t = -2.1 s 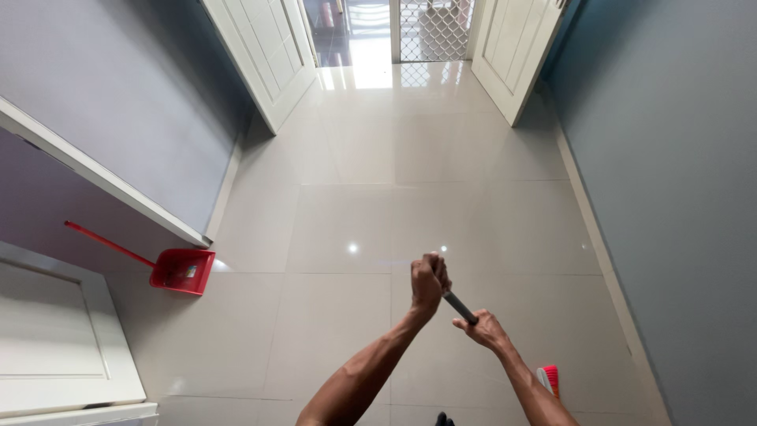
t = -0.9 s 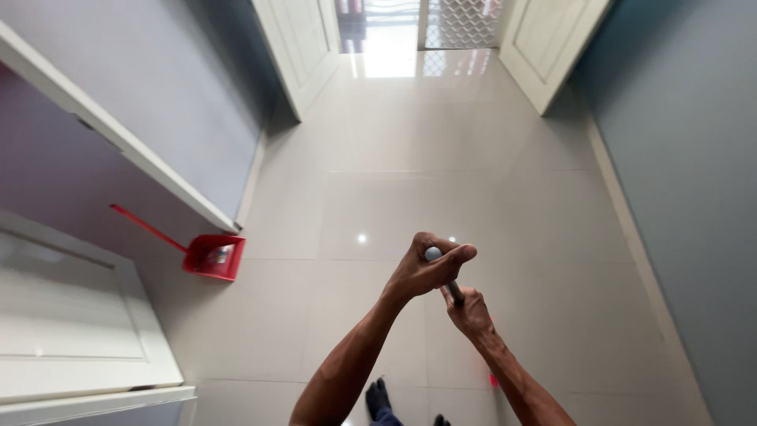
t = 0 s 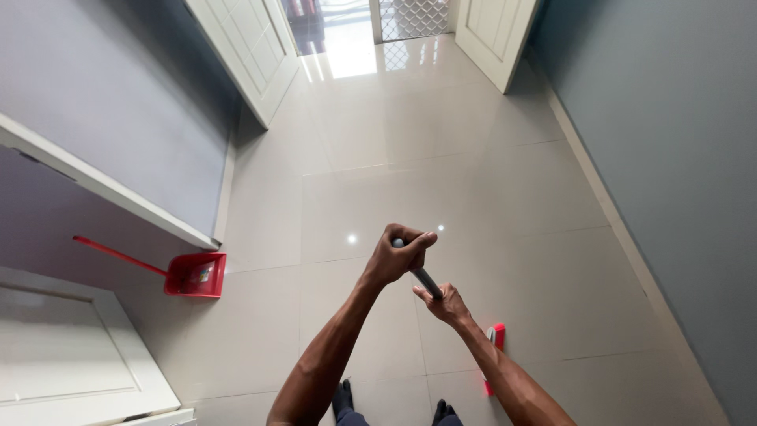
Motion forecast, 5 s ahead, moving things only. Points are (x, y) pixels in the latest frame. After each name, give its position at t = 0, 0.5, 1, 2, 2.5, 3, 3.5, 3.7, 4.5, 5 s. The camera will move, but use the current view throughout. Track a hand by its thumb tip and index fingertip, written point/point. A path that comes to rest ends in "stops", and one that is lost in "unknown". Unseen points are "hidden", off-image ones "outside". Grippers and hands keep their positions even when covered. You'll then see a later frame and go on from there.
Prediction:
grey-handled broom with red bristles: (436, 293) (264, 323) (275, 354) (311, 331) (142, 313) (215, 388) outside (339, 425) (102, 312) (97, 359)
left hand: (432, 234)/(408, 261) (265, 296)/(225, 319) (288, 338)/(248, 346) (283, 270)/(255, 303) (111, 306)/(89, 331) (149, 360)/(140, 385) (341, 401)/(316, 418) (305, 373)/(283, 394) (63, 313)/(80, 314) (0, 328)/outside
right hand: (417, 290)/(439, 306) (252, 299)/(252, 297) (278, 321)/(280, 313) (317, 322)/(336, 338) (154, 312)/(159, 302) (250, 362)/(260, 379) outside (347, 403)/(357, 423) (126, 292)/(142, 274) (157, 334)/(163, 358)

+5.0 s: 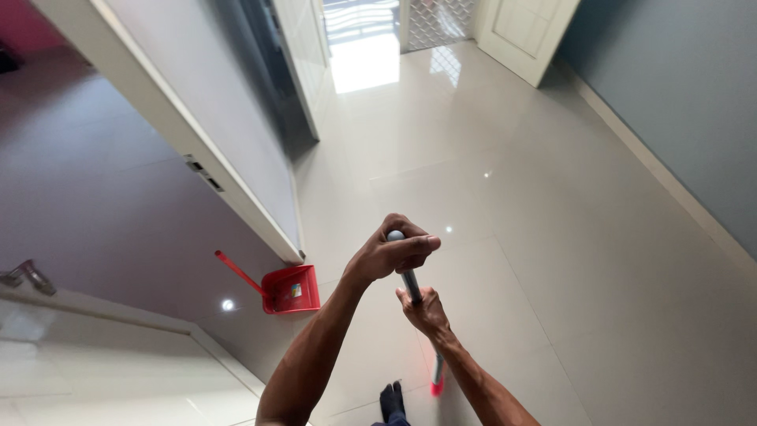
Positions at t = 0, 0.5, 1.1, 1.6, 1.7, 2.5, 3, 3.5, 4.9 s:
grey-handled broom with red bristles: (415, 296) (526, 385) (453, 338) (367, 292) (333, 278) (366, 309) (457, 364) (336, 283) (538, 274)
left hand: (435, 239)/(399, 261) (540, 306)/(519, 321) (472, 266)/(447, 292) (375, 234)/(362, 252) (336, 223)/(319, 246) (369, 240)/(346, 265) (464, 285)/(437, 304) (332, 215)/(304, 236) (541, 211)/(527, 238)
right hand: (400, 291)/(415, 310) (499, 371)/(512, 390) (434, 329)/(444, 345) (361, 292)/(375, 307) (332, 281)/(348, 293) (363, 306)/(377, 320) (445, 357)/(453, 375) (336, 280)/(349, 297) (524, 280)/(531, 290)

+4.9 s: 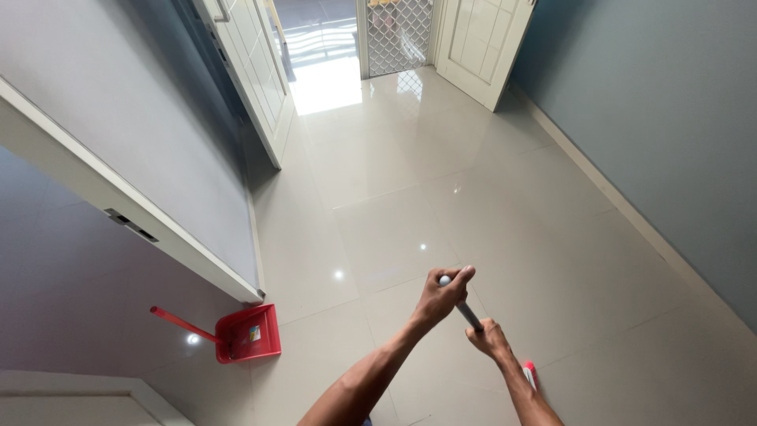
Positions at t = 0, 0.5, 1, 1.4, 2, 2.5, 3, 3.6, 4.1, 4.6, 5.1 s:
grey-handled broom with red bristles: (478, 327) (372, 271) (325, 255) (444, 234) (463, 238) (356, 221) (422, 187) (544, 190) (486, 181) (442, 185) (550, 160)
left hand: (470, 269)/(457, 297) (359, 201)/(353, 234) (329, 174)/(316, 210) (451, 171)/(436, 200) (443, 188)/(442, 208) (370, 158)/(352, 183) (461, 125)/(437, 152) (543, 143)/(537, 161) (489, 129)/(479, 148) (494, 134)/(481, 153) (580, 91)/(569, 118)
right hand: (470, 327)/(478, 337) (366, 282)/(384, 291) (304, 267)/(313, 265) (435, 252)/(444, 255) (446, 255)/(460, 261) (326, 236)/(331, 235) (397, 195)/(385, 202) (523, 214)/(536, 214) (460, 208)/(481, 205) (409, 207)/(434, 202) (521, 192)/(531, 187)

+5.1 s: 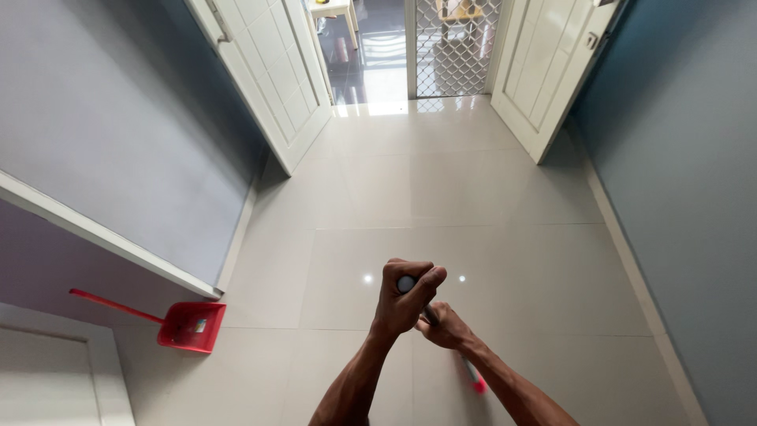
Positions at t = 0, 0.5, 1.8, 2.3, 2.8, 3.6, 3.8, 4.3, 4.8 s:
grey-handled broom with red bristles: (433, 318) (588, 349) (539, 326) (657, 296) (559, 276) (539, 228) (579, 202) (593, 203) (484, 196)
left hand: (444, 267)/(419, 298) (585, 309)/(565, 332) (605, 284)/(564, 311) (660, 262)/(649, 285) (581, 231)/(562, 258) (594, 168)/(568, 192) (612, 131)/(597, 158) (589, 156)/(588, 176) (508, 136)/(489, 158)
right hand: (426, 323)/(437, 324) (561, 348)/(575, 354) (503, 326)/(503, 322) (604, 303)/(627, 309) (513, 291)/(538, 295) (494, 237)/(493, 236) (539, 227)/(558, 227) (567, 223)/(575, 228) (453, 226)/(471, 224)

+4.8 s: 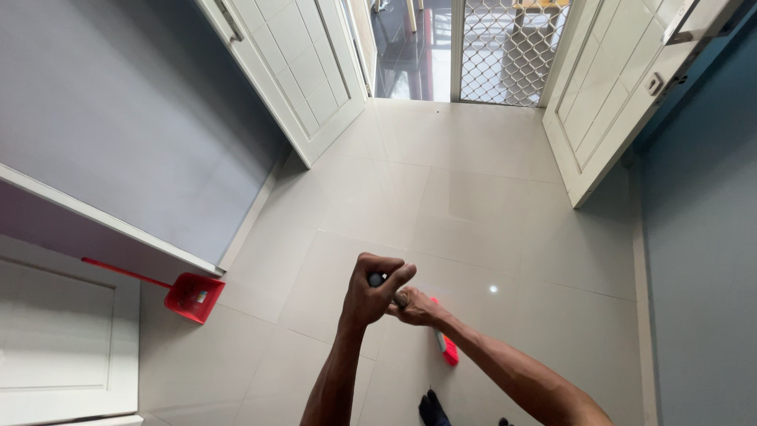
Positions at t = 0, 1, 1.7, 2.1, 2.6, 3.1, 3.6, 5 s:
grey-handled broom with red bristles: (401, 301) (591, 219) (495, 205) (442, 198) (551, 155) (620, 172) (508, 141) (508, 113)
left hand: (411, 264)/(382, 284) (597, 160)/(577, 185) (496, 157)/(483, 175) (463, 150)/(444, 165) (582, 93)/(557, 118) (624, 128)/(607, 147) (537, 88)/(519, 104) (501, 69)/(497, 86)
right hand: (382, 307)/(405, 310) (563, 237)/(583, 240) (469, 226)/(492, 227) (414, 217)/(429, 219) (517, 184)/(525, 189) (586, 196)/(596, 199) (476, 158)/(475, 167) (491, 147)/(503, 145)

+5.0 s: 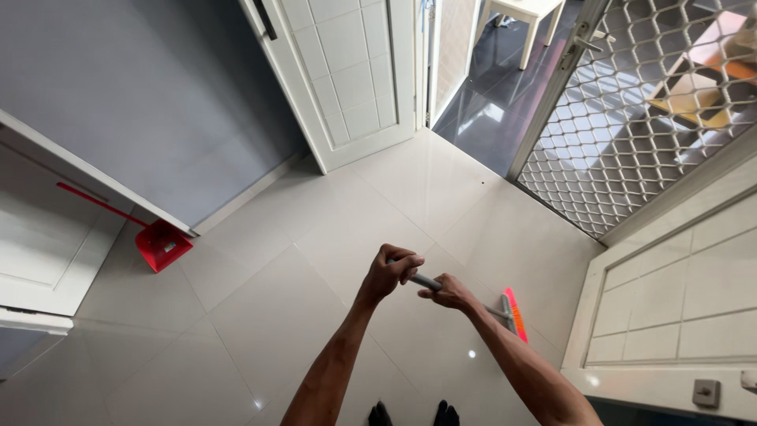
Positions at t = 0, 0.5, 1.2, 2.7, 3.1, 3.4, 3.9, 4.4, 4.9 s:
grey-handled broom with red bristles: (436, 286) (320, 281) (460, 206) (421, 176) (546, 161) (537, 161) (423, 164) (382, 152) (483, 90)
left hand: (422, 256)/(403, 276) (352, 244)/(324, 257) (439, 164)/(429, 189) (417, 118)/(400, 144) (538, 116)/(533, 131) (528, 125)/(521, 143) (433, 123)/(433, 142) (391, 86)/(380, 116) (471, 48)/(469, 66)
right hand: (420, 294)/(437, 298) (304, 280)/(303, 274) (449, 222)/(461, 228) (408, 197)/(419, 206) (526, 178)/(526, 183) (516, 176)/(518, 180) (407, 183)/(405, 186) (367, 177)/(368, 176) (471, 113)/(475, 115)

